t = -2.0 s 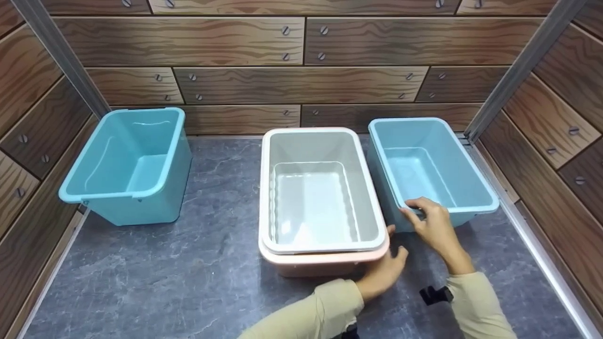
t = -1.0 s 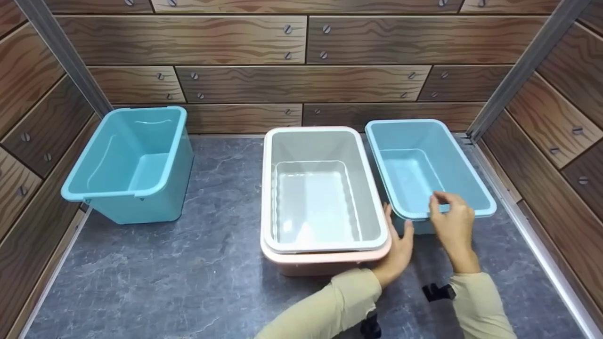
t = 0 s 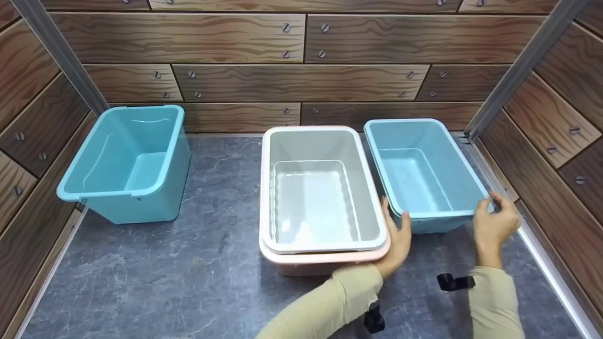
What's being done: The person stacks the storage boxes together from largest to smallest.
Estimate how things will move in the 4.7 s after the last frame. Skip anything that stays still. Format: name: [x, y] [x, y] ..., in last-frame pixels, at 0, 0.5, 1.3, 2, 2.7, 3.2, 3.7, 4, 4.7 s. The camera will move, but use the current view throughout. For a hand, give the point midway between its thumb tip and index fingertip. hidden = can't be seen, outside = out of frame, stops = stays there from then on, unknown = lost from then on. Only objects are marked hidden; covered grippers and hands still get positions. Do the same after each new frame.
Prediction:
light blue shallow storage box: [425, 173] [424, 174] [423, 177] [423, 177] [429, 179] [437, 175] [445, 172] [447, 170] [445, 165]
left hand: [400, 207] [398, 209] [398, 211] [397, 213] [404, 215] [412, 212] [419, 211] [419, 209] [413, 202]
right hand: [493, 200] [491, 205] [489, 209] [486, 214] [496, 218] [505, 217] [517, 218] unknown

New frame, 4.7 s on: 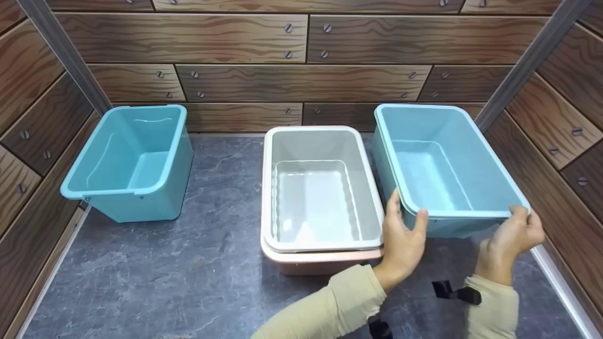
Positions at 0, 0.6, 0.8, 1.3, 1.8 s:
light blue shallow storage box: [447, 166] [447, 158] stops
left hand: [414, 202] [409, 193] [406, 190] [402, 181] [404, 185]

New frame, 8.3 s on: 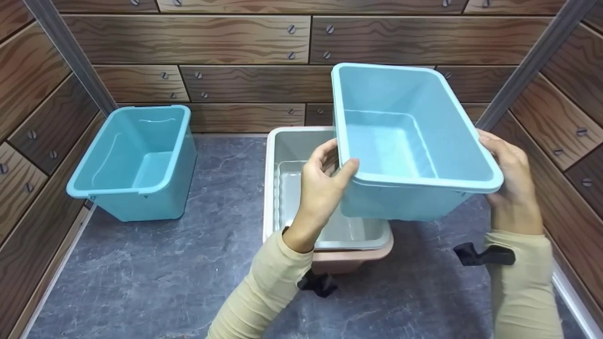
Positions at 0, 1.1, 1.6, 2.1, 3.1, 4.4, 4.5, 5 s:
light blue shallow storage box: [409, 138] [399, 140] [393, 139] [387, 139] [374, 141] [350, 145] [349, 146] [342, 148]
left hand: [356, 155] [341, 149] [333, 149] [325, 150] [312, 151] [285, 152] [284, 153] [280, 155]

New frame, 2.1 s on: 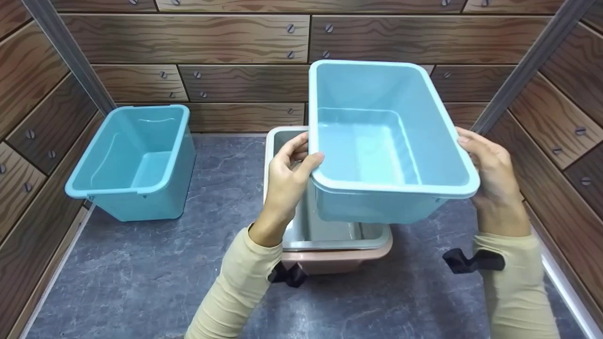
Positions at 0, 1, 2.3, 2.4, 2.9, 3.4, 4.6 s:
light blue shallow storage box: [386, 138] [373, 140] [349, 144] [348, 145] [342, 147] [339, 148] [334, 151]
left hand: [324, 149] [311, 150] [284, 152] [283, 153] [279, 155] [277, 157] [272, 162]
right hand: [457, 139] [446, 139] [422, 142] [420, 142] [415, 144] [412, 145] [405, 148]

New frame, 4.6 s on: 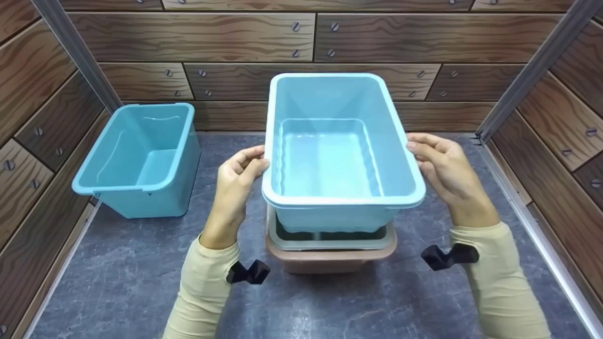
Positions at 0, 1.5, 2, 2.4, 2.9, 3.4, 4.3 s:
light blue shallow storage box: [338, 151] [336, 158] [334, 158] [334, 160] [334, 161] stops
left hand: [277, 161] [278, 168] [277, 170] [277, 172] [277, 175] [277, 177] [278, 180]
right hand: [410, 148] [405, 155] [403, 156] [402, 158] [400, 160] [399, 162] [397, 166]

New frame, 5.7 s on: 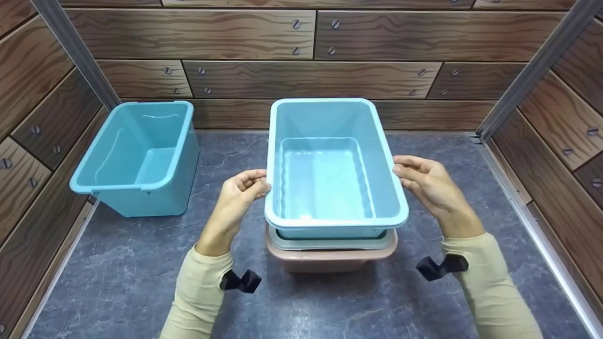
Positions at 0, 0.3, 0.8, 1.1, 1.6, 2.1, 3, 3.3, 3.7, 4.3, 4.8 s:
light blue shallow storage box: [333, 168] [332, 168] [332, 170] [332, 171] [332, 172] [332, 174] [331, 176] stops
left hand: [278, 185] [279, 185] [278, 187] [279, 188] [279, 189] [279, 192] [280, 195] stops
right hand: [396, 169] [396, 170] [394, 172] [395, 173] [394, 175] [392, 176] [391, 181] stops

